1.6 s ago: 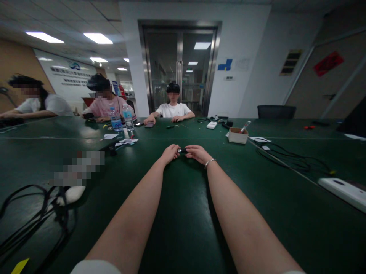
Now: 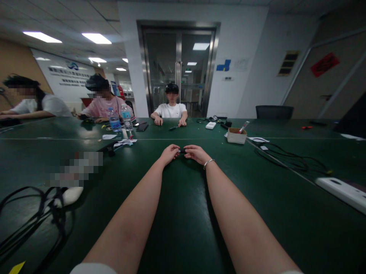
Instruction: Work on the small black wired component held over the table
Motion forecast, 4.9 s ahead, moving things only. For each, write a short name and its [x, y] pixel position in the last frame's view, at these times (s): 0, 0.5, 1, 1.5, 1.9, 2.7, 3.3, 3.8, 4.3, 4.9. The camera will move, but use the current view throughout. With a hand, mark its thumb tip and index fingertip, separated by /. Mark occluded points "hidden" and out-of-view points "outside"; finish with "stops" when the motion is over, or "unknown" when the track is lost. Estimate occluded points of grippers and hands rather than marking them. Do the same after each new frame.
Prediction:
right hand: [185, 151]/[184, 148] [186, 151]/[184, 148] [185, 151]/[184, 148] [185, 150]/[185, 144] [184, 151]/[185, 143] [186, 143]/[183, 148] [185, 146]/[184, 147] stops

